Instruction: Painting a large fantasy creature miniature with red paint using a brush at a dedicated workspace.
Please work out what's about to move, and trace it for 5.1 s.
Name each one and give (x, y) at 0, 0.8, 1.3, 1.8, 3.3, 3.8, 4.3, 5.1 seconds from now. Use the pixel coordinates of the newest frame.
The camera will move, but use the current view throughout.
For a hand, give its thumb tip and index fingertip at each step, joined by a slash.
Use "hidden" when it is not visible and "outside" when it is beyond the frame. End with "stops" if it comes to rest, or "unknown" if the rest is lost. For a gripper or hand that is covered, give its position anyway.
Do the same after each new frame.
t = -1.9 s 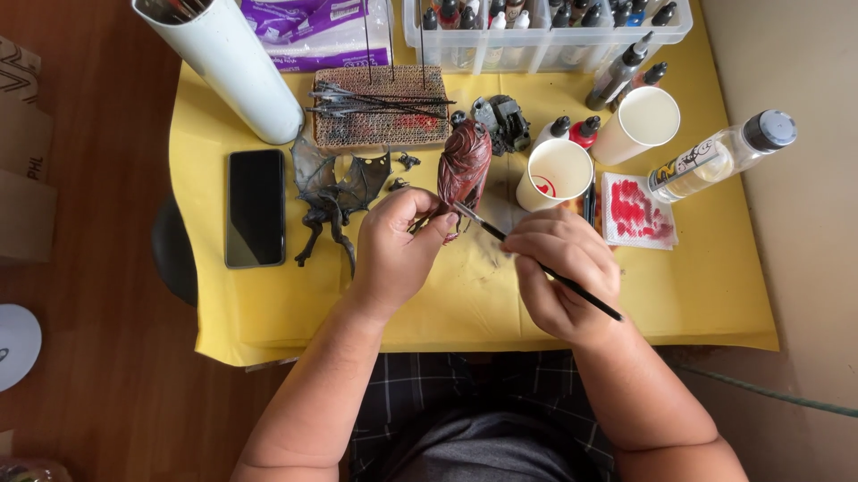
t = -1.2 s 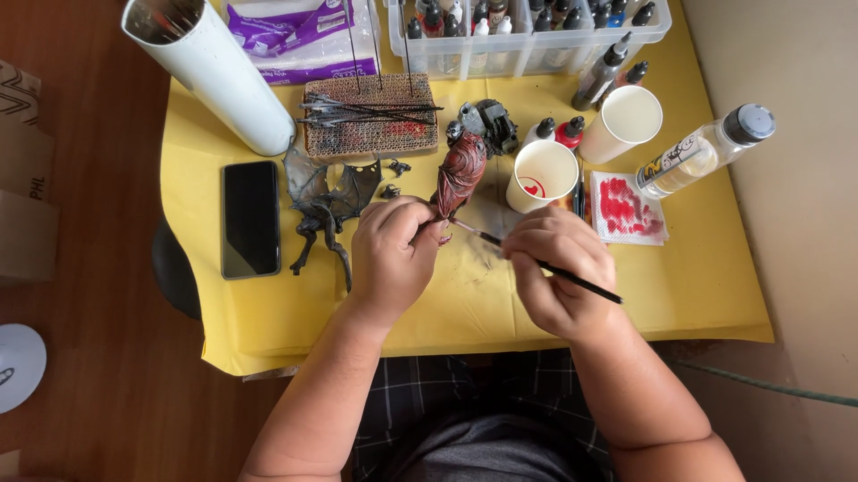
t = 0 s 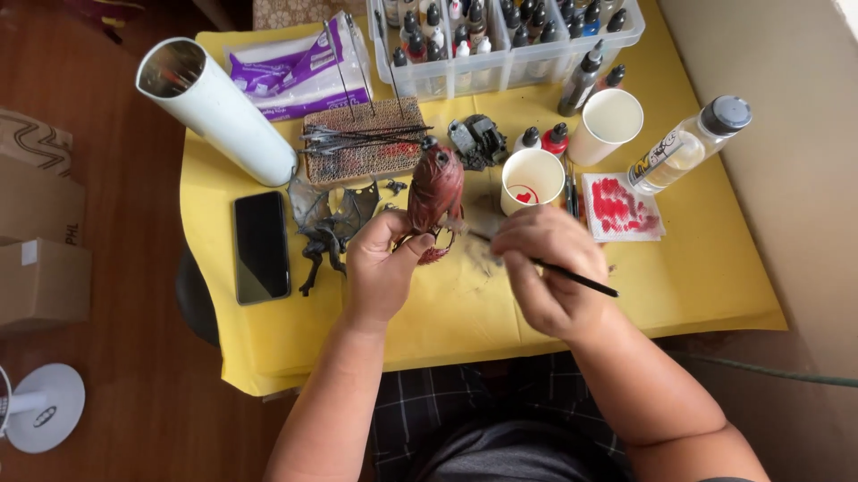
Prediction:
red cloaked creature miniature: (436, 191) (437, 201) (440, 204) (428, 206) (396, 219) (383, 229) (369, 252) (385, 235)
black-handled paintbrush: (534, 261) (572, 224) (589, 223) (612, 208) (735, 187) (591, 162) (576, 170) (717, 167)
left hand: (436, 237)/(427, 238) (433, 240)/(429, 236) (436, 242)/(433, 238) (424, 245)/(418, 238) (383, 261)/(399, 218) (376, 263)/(389, 222) (345, 232)/(377, 255) (388, 254)/(386, 226)
right hand: (509, 249)/(493, 250) (558, 218)/(539, 209) (562, 211)/(544, 218) (597, 202)/(569, 203) (738, 173)/(718, 180) (592, 160)/(587, 167) (565, 165)/(568, 164) (727, 157)/(731, 166)

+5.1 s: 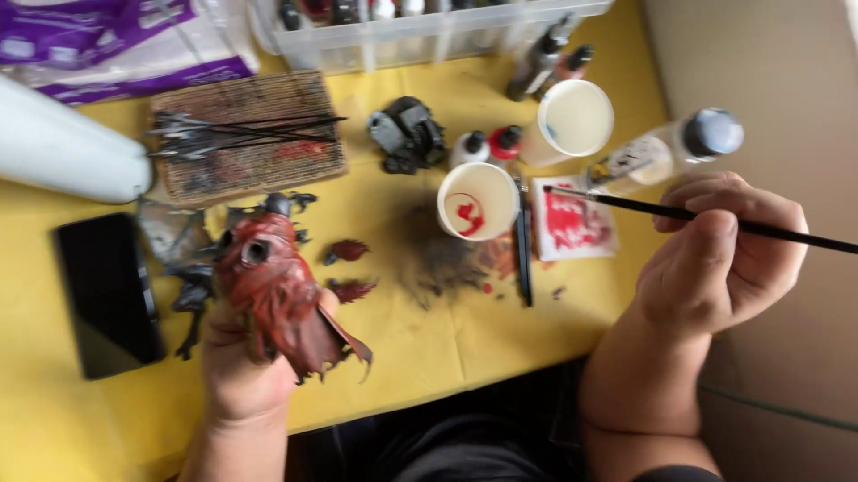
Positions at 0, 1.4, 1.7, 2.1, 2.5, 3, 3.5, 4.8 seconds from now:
red cloaked creature miniature: (279, 292) (284, 266) (320, 270) (339, 269) (337, 272) (330, 259) (334, 257) (329, 262)
black-handled paintbrush: (704, 220) (680, 246) (627, 360) (568, 339) (586, 328) (570, 403) (538, 420) (507, 438)
left hand: (283, 323)/(281, 275) (288, 332)/(292, 262) (302, 329)/(311, 281) (311, 326)/(319, 288) (309, 334)/(322, 295) (306, 319)/(311, 288) (310, 308)/(309, 298) (315, 313)/(309, 308)
right hand: (723, 217)/(717, 213) (677, 239)/(665, 233) (620, 363)/(600, 342) (566, 350)/(529, 316) (578, 332)/(547, 322) (550, 410)/(519, 379) (521, 436)/(484, 402) (478, 454)/(444, 412)

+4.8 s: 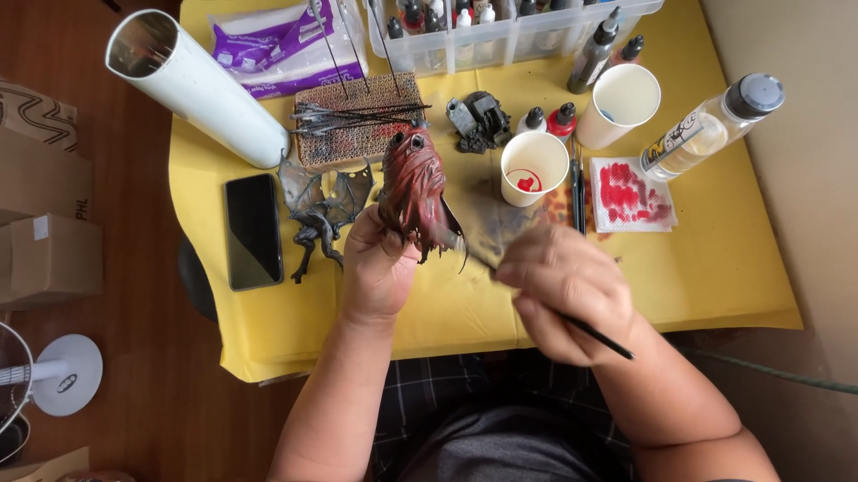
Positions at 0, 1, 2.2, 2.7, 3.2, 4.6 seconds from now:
red cloaked creature miniature: (416, 190) (413, 203) (397, 251) (408, 237) (429, 198) (440, 203)
black-handled paintbrush: (542, 297) (556, 259) (628, 271) (634, 259) (613, 273) (613, 277)
left hand: (403, 226)/(398, 226) (400, 236)/(402, 221) (393, 254)/(405, 218) (401, 267)/(404, 209) (433, 247)/(417, 252) (425, 248)/(424, 253)
right hand: (518, 304)/(494, 279) (556, 266)/(529, 245) (619, 269)/(579, 260) (638, 259)/(597, 251) (624, 276)/(601, 269) (628, 280)/(604, 271)

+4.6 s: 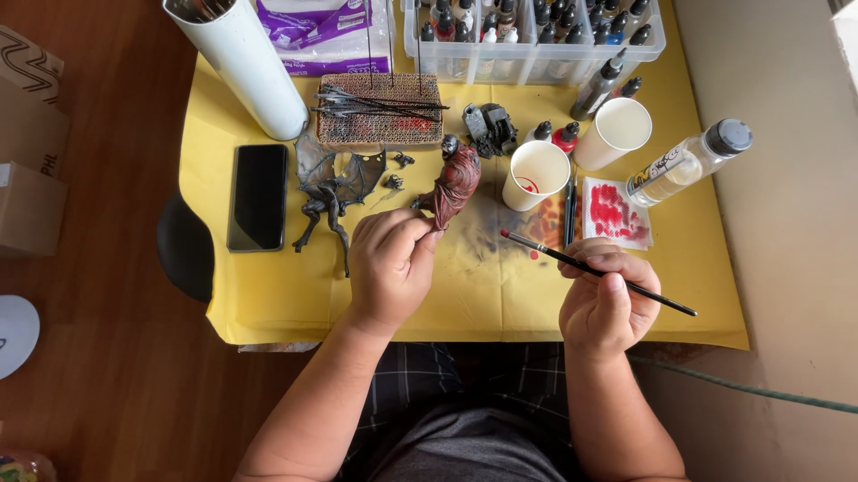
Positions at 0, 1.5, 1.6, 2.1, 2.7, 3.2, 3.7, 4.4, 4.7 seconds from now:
red cloaked creature miniature: (454, 185) (464, 196) (460, 193) (408, 162) (411, 161) (418, 163) (427, 168) stops
black-handled paintbrush: (598, 273) (568, 260) (579, 271) (564, 275) (523, 258) (523, 267) (505, 261) (530, 260) (525, 248)
left hand: (434, 225)/(433, 229) (432, 226)/(437, 238) (428, 225)/(433, 233) (400, 202)/(396, 198) (402, 203)/(406, 198) (410, 206)/(413, 200) (416, 208)/(418, 207) stops
right hand: (612, 276)/(591, 268) (561, 252)/(546, 250) (571, 265)/(554, 263) (565, 277)/(551, 269) (513, 251)/(502, 245) (509, 259)/(495, 255) (490, 252)/(480, 248) (516, 243)/(502, 245) (511, 235)/(497, 230)

